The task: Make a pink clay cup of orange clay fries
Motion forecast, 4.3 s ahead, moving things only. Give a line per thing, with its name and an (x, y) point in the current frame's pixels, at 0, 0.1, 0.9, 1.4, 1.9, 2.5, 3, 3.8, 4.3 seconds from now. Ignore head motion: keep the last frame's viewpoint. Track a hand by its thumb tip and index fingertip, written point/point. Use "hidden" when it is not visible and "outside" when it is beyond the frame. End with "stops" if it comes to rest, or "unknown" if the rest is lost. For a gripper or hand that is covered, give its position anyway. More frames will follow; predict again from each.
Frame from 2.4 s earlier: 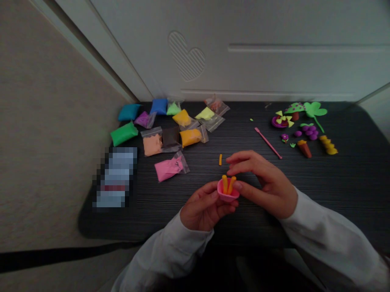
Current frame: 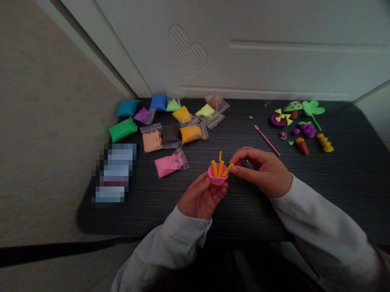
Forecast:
pink clay cup: (218, 177) (218, 177) (221, 182) (220, 179) (219, 180) (220, 179) (219, 178) (205, 171) (204, 172)
orange clay fry: (227, 170) (228, 170) (230, 173) (229, 173) (229, 173) (229, 170) (227, 171) (211, 161) (210, 162)
left hand: (211, 178)/(218, 169) (211, 179)/(217, 170) (216, 186)/(219, 172) (215, 183)/(217, 171) (214, 182)/(215, 171) (214, 181)/(217, 172) (212, 178)/(218, 170) (200, 174)/(202, 166) (199, 174)/(199, 163)
right hand: (231, 172)/(231, 165) (231, 172)/(231, 166) (233, 180)/(231, 173) (233, 179)/(230, 172) (232, 179)/(230, 172) (231, 174)/(230, 168) (233, 175)/(228, 163) (247, 151)/(243, 145) (226, 162)/(222, 161)

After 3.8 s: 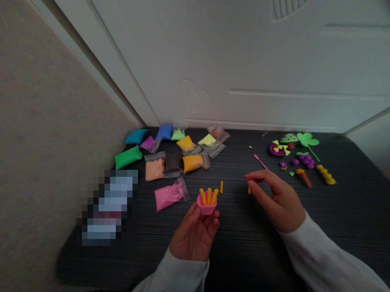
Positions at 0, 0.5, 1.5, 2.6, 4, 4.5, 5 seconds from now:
pink clay cup: (207, 206) (206, 207) (215, 207) (227, 229) (226, 224) (213, 197) (232, 177)
orange clay fry: (214, 196) (212, 196) (223, 197) (237, 219) (236, 219) (220, 187) (241, 172)
left hand: (203, 209)/(205, 201) (201, 209)/(202, 197) (208, 207)/(212, 201) (222, 228)/(226, 217) (218, 218)/(227, 212) (202, 195)/(210, 185) (223, 172)/(231, 166)
right hand: (250, 186)/(246, 179) (230, 196)/(225, 193) (230, 237)/(228, 214) (227, 244)/(225, 236) (250, 236)/(247, 224) (252, 176)/(248, 171) (266, 176)/(261, 165)

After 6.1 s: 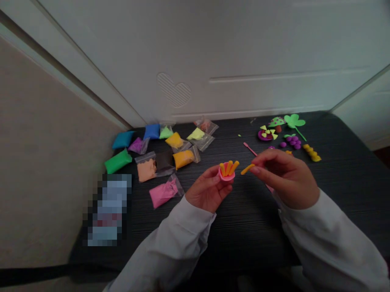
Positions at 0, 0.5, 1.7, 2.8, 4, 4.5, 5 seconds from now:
pink clay cup: (227, 174) (231, 179) (233, 178) (186, 155) (224, 173) stops
orange clay fry: (234, 167) (240, 171) (238, 170) (191, 144) (232, 163) stops
orange clay fry: (247, 170) (238, 178) (236, 177) (184, 146) (228, 169) stops
orange clay fry: (215, 178) (215, 178) (215, 178) (215, 178) (239, 170) (235, 171) (235, 172)
left hand: (220, 178)/(223, 167) (227, 182)/(230, 169) (228, 182)/(230, 170) (179, 159)/(187, 145) (219, 176)/(223, 163) stops
right hand: (251, 171)/(252, 165) (244, 184)/(244, 178) (242, 182)/(239, 177) (220, 176)/(218, 169) (243, 174)/(242, 166) (240, 176)/(238, 168) (239, 178)/(237, 170)

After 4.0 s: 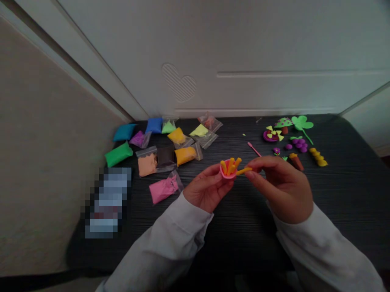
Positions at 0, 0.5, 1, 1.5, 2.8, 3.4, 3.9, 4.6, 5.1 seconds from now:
right hand: (248, 175)/(248, 167) (245, 177)/(244, 168) (243, 179)/(242, 171) (249, 176)/(242, 162) (248, 175)/(247, 168) (249, 177)/(244, 169) (247, 180)/(239, 171) stops

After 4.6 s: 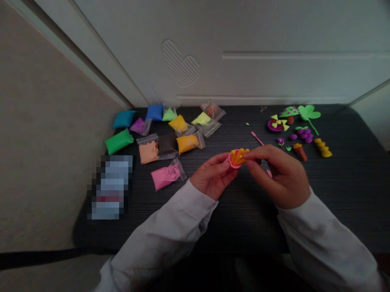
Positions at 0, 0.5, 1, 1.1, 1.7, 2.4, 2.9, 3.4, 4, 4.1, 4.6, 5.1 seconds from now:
orange clay fry: (241, 161) (240, 160) (239, 154) (240, 154) (243, 157) (241, 153) (242, 153) (242, 155) (243, 157) (240, 156) (238, 159) (241, 160)
left hand: (229, 164)/(233, 153) (229, 162)/(232, 152) (224, 157)/(232, 152) (225, 158)/(232, 152) (230, 162)/(234, 153) (229, 163)/(232, 151) stops
right hand: (250, 166)/(242, 158) (249, 167)/(242, 160) (252, 163)/(254, 141) (254, 161)/(252, 145) (251, 160)/(247, 151) (249, 168)/(245, 158) (242, 172)/(237, 162) (240, 172)/(235, 163) (244, 163)/(244, 146) (242, 164)/(240, 148) (242, 164)/(240, 156) (244, 165)/(242, 158)

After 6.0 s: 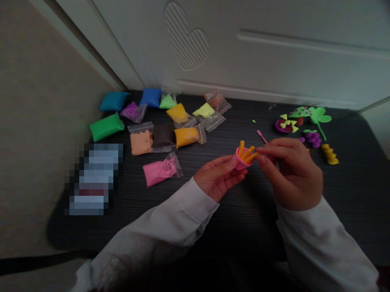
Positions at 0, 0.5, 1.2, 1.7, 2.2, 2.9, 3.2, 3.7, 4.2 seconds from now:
pink clay cup: (243, 161) (237, 158) (235, 150) (235, 148) (248, 140) (245, 144) stops
orange clay fry: (251, 157) (248, 154) (242, 141) hidden hidden hidden hidden hidden hidden
left hand: (236, 161)/(241, 155) (229, 157)/(239, 156) (226, 152)/(233, 146) (228, 147)/(232, 141) (248, 147)/(246, 136) (245, 152)/(241, 142) (248, 151)/(243, 139) (236, 153)/(241, 146) (237, 152)/(238, 146)
right hand: (260, 161)/(259, 151) (272, 154)/(271, 141) (246, 160)/(246, 149) (246, 155)/(243, 149) (257, 145)/(253, 144) (252, 151)/(249, 147) (251, 152)/(250, 148) (248, 155)/(249, 147) (248, 156)/(249, 147)

